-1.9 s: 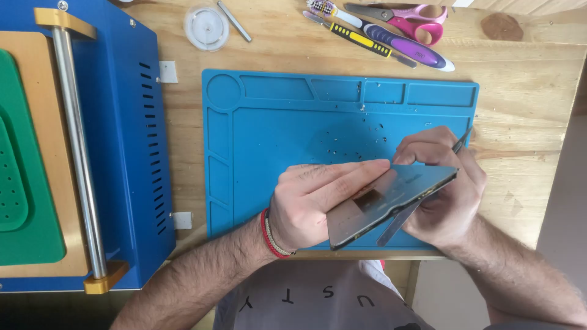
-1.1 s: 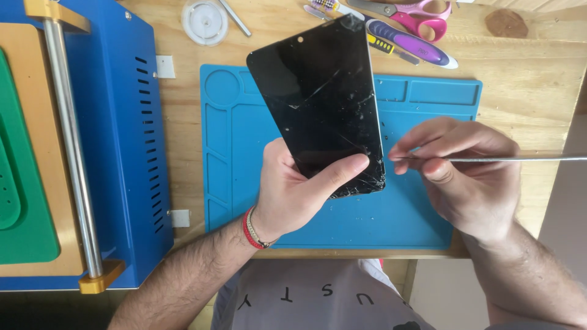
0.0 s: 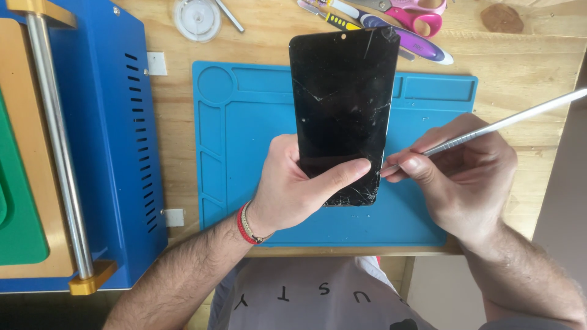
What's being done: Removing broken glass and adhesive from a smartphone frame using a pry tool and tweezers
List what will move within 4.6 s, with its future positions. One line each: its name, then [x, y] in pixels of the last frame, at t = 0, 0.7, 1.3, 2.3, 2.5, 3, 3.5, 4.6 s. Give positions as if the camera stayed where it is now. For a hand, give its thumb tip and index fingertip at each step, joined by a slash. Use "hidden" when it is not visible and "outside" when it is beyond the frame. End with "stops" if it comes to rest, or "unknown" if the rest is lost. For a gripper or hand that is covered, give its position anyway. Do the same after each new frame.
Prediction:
cracked black smartphone screen: [342, 117] [344, 115] [351, 118] [350, 118] [349, 118] [342, 116] [281, 82] [336, 110]
long metal pry tool: [488, 129] [475, 126] [454, 121] [447, 121] [445, 121] [446, 121] [425, 131] [450, 105]
left hand: [368, 164]/[332, 185] [366, 158]/[330, 183] [365, 161]/[342, 183] [366, 160]/[343, 177] [366, 159]/[351, 171] [366, 157]/[354, 170] [323, 119]/[300, 147] [351, 149]/[341, 163]
right hand: [400, 158]/[411, 157] [399, 153]/[410, 151] [390, 154]/[402, 150] [384, 159]/[399, 156] [383, 160]/[398, 157] [383, 161]/[398, 158] [371, 169]/[382, 165] [366, 158]/[417, 158]

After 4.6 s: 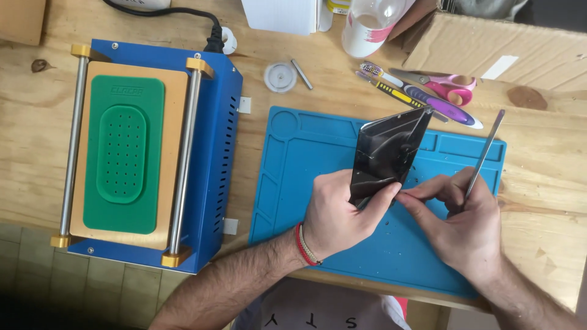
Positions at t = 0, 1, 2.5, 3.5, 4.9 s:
cracked black smartphone screen: [385, 154] [350, 137] [378, 152] stops
long metal pry tool: [481, 163] [439, 174] [493, 184] stops
left hand: [395, 185]/[385, 196] [382, 173]/[379, 174] [398, 189]/[380, 201] [397, 188]/[386, 199] [398, 183]/[390, 188]
right hand: [404, 199]/[450, 204] [396, 219]/[447, 210] [434, 199]/[437, 196] [436, 197]/[438, 194] [431, 197]/[440, 197]

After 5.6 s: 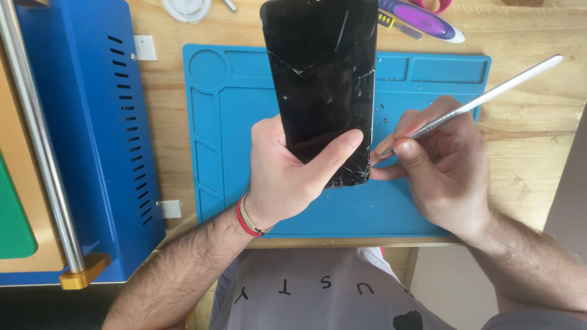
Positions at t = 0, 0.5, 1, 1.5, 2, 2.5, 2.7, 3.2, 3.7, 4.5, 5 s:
long metal pry tool: [466, 107] [464, 107] [471, 108] [462, 107] [453, 106] [451, 107] [448, 107] [455, 108] [455, 109] [460, 107] [461, 111]
left hand: [356, 134]/[343, 143] [356, 133]/[335, 148] [357, 133]/[343, 142] [357, 134]/[344, 143] [358, 135]/[343, 142] [357, 133]/[343, 145] [357, 134]/[347, 144] [355, 133]/[342, 139] [354, 134]/[336, 147] [348, 128]/[314, 155] [351, 129]/[319, 153]
right hand: [397, 141]/[407, 136] [396, 145]/[403, 140] [401, 140]/[411, 135] [392, 144]/[402, 140] [389, 146]/[397, 142] [388, 146]/[396, 142] [387, 147]/[395, 144] [392, 146]/[399, 142] [391, 148]/[399, 144] [397, 138]/[405, 137] [391, 147]/[402, 142]

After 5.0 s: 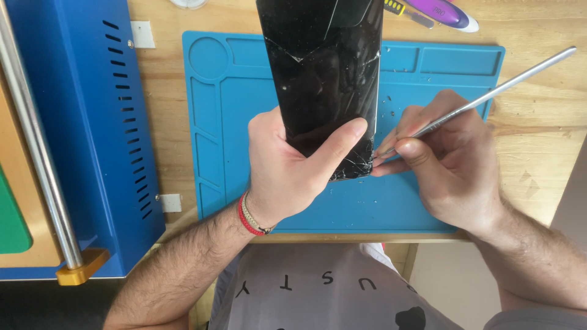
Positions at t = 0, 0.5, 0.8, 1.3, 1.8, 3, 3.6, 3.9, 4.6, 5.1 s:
long metal pry tool: [474, 104] [463, 105] [478, 101] [483, 101] [485, 99] [476, 105] [480, 105] [482, 102] stops
left hand: [358, 122]/[324, 147] [358, 121]/[333, 137] [360, 121]/[344, 133] [362, 121]/[343, 138] [364, 124]/[345, 140] [362, 120]/[336, 136] [364, 126]/[348, 142] [363, 124]/[344, 140] [366, 127]/[342, 145] [366, 127]/[346, 140]
right hand: [399, 141]/[410, 136] [395, 143]/[403, 140] [403, 135]/[415, 133] [405, 137]/[412, 133] [409, 132]/[416, 128] [400, 140]/[409, 137] [406, 137]/[421, 131] [406, 138]/[418, 133] [411, 134]/[420, 128] [411, 135]/[420, 130]

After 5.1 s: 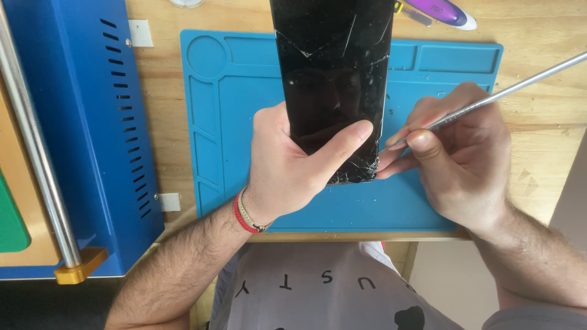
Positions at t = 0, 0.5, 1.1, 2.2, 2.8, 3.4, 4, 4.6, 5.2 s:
cracked black smartphone screen: [334, 78] [332, 77] [330, 76] [323, 72] [328, 76] [326, 74] [329, 77] [321, 72] [322, 71]
long metal pry tool: [486, 101] [487, 102] [482, 104] [486, 106] [485, 106] [486, 104] [489, 108] [474, 108] [489, 101]
left hand: [366, 124]/[346, 138] [364, 123]/[338, 144] [364, 122]/[347, 136] [360, 118]/[337, 137] [363, 120]/[346, 130] [363, 120]/[345, 137] [365, 124]/[342, 145] [355, 115]/[316, 147] [359, 119]/[330, 143]
right hand: [412, 133]/[420, 128] [406, 139]/[415, 132] [408, 136]/[420, 129] [411, 134]/[416, 127] [406, 140]/[416, 135] [414, 133]/[423, 124] [413, 138]/[422, 129] [397, 149]/[403, 148] [407, 136]/[416, 129]

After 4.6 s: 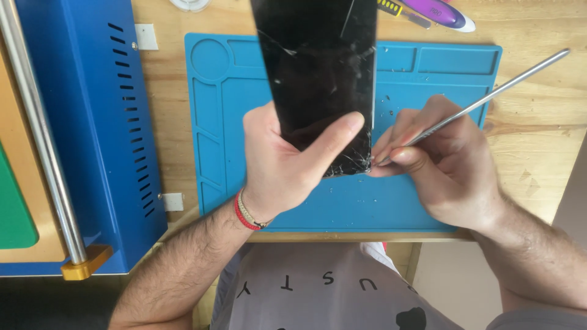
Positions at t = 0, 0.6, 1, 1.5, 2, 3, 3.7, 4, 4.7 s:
cracked black smartphone screen: [320, 73] [321, 73] [323, 75] [327, 79] [321, 75] [328, 77] [324, 75] [297, 66] [317, 72]
long metal pry tool: [471, 108] [486, 101] [482, 100] [482, 99] [480, 102] [473, 94] [474, 101] [479, 101] [471, 99]
left hand: [354, 115]/[316, 146] [357, 119]/[330, 143] [358, 122]/[331, 143] [360, 125]/[347, 135] [355, 119]/[330, 145] [362, 123]/[346, 135] [358, 118]/[333, 139] [340, 105]/[323, 125] [354, 117]/[327, 138]
right hand: [395, 149]/[402, 147] [405, 136]/[414, 129] [404, 141]/[411, 134] [406, 134]/[419, 127] [401, 136]/[411, 131] [402, 138]/[410, 133] [395, 143]/[404, 140] [402, 138]/[410, 135] [400, 138]/[403, 130]

